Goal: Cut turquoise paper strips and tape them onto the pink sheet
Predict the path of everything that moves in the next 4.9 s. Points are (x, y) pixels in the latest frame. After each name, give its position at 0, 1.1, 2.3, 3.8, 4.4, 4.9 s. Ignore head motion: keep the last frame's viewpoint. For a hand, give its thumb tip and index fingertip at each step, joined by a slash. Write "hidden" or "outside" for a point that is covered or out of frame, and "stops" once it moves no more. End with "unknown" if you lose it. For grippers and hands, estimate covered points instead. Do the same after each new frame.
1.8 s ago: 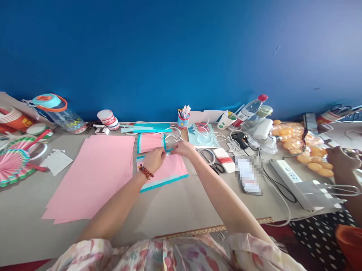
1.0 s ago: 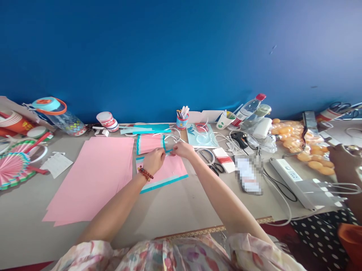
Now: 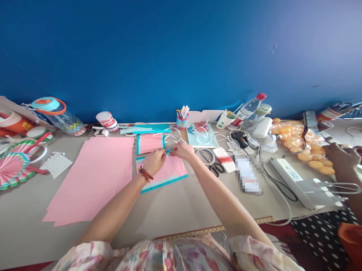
left hand: (164, 154)/(165, 156) (165, 172)/(161, 176) (174, 175)/(174, 177) stops
right hand: (171, 152)/(174, 153) (177, 151)/(177, 155) (187, 172)/(187, 173) stops

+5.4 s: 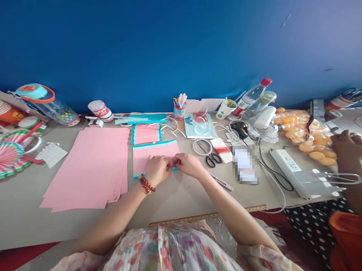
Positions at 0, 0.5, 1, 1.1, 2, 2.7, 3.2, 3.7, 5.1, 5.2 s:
black-handled scissors: (210, 157) (210, 157) (210, 157) (210, 157) (210, 157) (210, 157) (210, 157) (210, 157) (226, 177) (223, 180)
white tape roll: (202, 147) (202, 147) (202, 147) (202, 147) (202, 147) (202, 147) (202, 147) (202, 147) (207, 159) (203, 162)
short turquoise paper strip: hidden hidden hidden hidden hidden hidden hidden (167, 133) (168, 146) (167, 148)
left hand: (171, 166)/(169, 167) (170, 167)/(169, 167) (170, 167)/(169, 167) (170, 166)/(169, 168) (169, 168)/(169, 169) (169, 174)/(168, 177) (162, 124)/(165, 123) (170, 143)/(172, 143) (173, 147)/(171, 146) (173, 149)/(170, 149)
right hand: (178, 165)/(176, 165) (178, 165)/(176, 164) (178, 164)/(176, 164) (178, 164)/(176, 164) (177, 165)/(176, 166) (176, 166)/(176, 167) (179, 165)/(177, 169) (182, 164)/(181, 166) (234, 176)/(233, 174) (229, 176)/(229, 174)

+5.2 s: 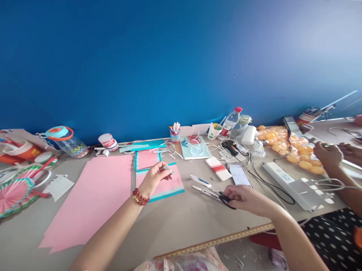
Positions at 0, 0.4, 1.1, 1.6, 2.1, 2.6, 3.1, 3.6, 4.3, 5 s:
black-handled scissors: (223, 198) (206, 186) (193, 165) (179, 197) (181, 198) (181, 198) (181, 198) (191, 196) (194, 187) (193, 204)
white tape roll: (201, 181) (179, 187) (190, 176) (195, 171) stops
short turquoise paper strip: (167, 170) (165, 171) (154, 177) (165, 176) (169, 177) (170, 177) (170, 177) (171, 182) (173, 214) (173, 214)
left hand: (171, 170)/(169, 170) (170, 172)/(170, 173) (160, 176)/(159, 178) (166, 175)/(167, 179) (172, 176)/(172, 178) (172, 176)/(172, 178) (173, 177)/(173, 179) (174, 183)/(175, 185) (180, 189)/(179, 188) (179, 182)/(177, 183)
right hand: (226, 193)/(227, 191) (205, 190)/(206, 189) (195, 169)/(196, 166) (177, 200)/(179, 203) (178, 202)/(179, 204) (178, 202)/(180, 205) (179, 203)/(181, 207) (187, 198)/(189, 202) (190, 190)/(195, 192) (192, 206)/(193, 211)

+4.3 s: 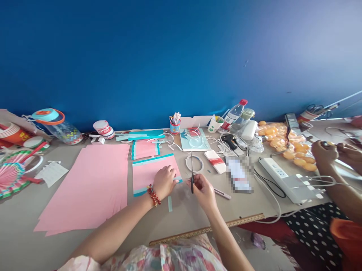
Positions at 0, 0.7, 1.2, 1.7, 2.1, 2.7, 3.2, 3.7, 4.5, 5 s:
black-handled scissors: (192, 178) (191, 194) (190, 197) (191, 197) (191, 197) (191, 197) (198, 187) (189, 176) (179, 190) (175, 190)
short turquoise paper strip: (176, 181) (176, 174) (180, 178) (180, 178) (180, 178) (180, 179) (183, 175) (179, 176) (167, 174) (167, 172)
left hand: (178, 179)/(176, 178) (178, 173)/(175, 174) (179, 177)/(175, 177) (179, 177)/(175, 177) (180, 177)/(175, 177) (180, 178)/(175, 177) (182, 175)/(178, 176) (179, 177)/(175, 179) (166, 173)/(164, 178) (165, 170)/(164, 176)
right hand: (188, 181)/(193, 183) (190, 197)/(190, 201) (191, 202)/(190, 205) (192, 202)/(191, 205) (191, 203)/(191, 205) (190, 203)/(192, 206) (189, 194)/(191, 191) (177, 182)/(187, 181) (178, 194)/(180, 194) (173, 198)/(177, 199)

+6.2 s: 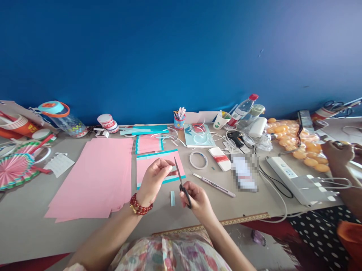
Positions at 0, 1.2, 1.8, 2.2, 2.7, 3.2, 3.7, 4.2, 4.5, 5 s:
black-handled scissors: (182, 186) (221, 177) stops
white tape roll: (198, 160) (198, 160) (197, 160) (197, 157) (173, 188) (165, 173) (161, 174) (139, 167) (132, 182) (132, 183)
short turquoise paper strip: (173, 169) (165, 175) (164, 173) (158, 196) stops
left hand: (171, 166)/(170, 170) (163, 169)/(166, 172) (162, 171)/(168, 174) (163, 191)/(166, 194) (167, 185)/(169, 191) (167, 186)/(170, 187) (162, 186)/(167, 186) (138, 178)/(143, 178) (137, 192)/(143, 187) (150, 210)/(158, 204)
right hand: (179, 191)/(184, 195) (222, 179)/(226, 179) (193, 164)/(196, 162) (199, 161)/(198, 162) (183, 186)/(181, 187) (175, 184)/(176, 184) (176, 186)/(177, 190) (183, 185)/(182, 187) (168, 194)/(170, 195) (163, 193)/(163, 195)

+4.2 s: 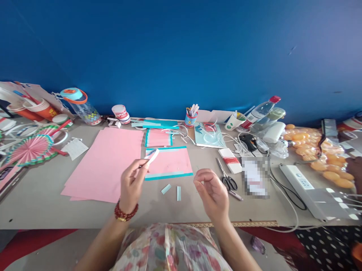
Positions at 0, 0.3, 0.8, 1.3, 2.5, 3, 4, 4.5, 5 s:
white tape roll: (152, 158) (142, 172) (141, 173) (141, 173) (141, 173) (141, 173) (175, 172) (173, 170) (170, 169)
left hand: (150, 168)/(154, 169) (146, 182)/(151, 178) (158, 201)/(165, 196) (159, 200)/(166, 196) (161, 200)/(166, 194) (158, 198)/(163, 192) (170, 182)/(175, 169) (175, 185)/(172, 160) (174, 185)/(173, 162)
right hand: (194, 181)/(193, 182) (176, 188)/(177, 189) (170, 186)/(170, 188) (171, 186)/(170, 188) (172, 185)/(171, 185) (175, 183)/(171, 185) (179, 183)/(178, 174) (185, 181)/(184, 178) (185, 180)/(184, 178)

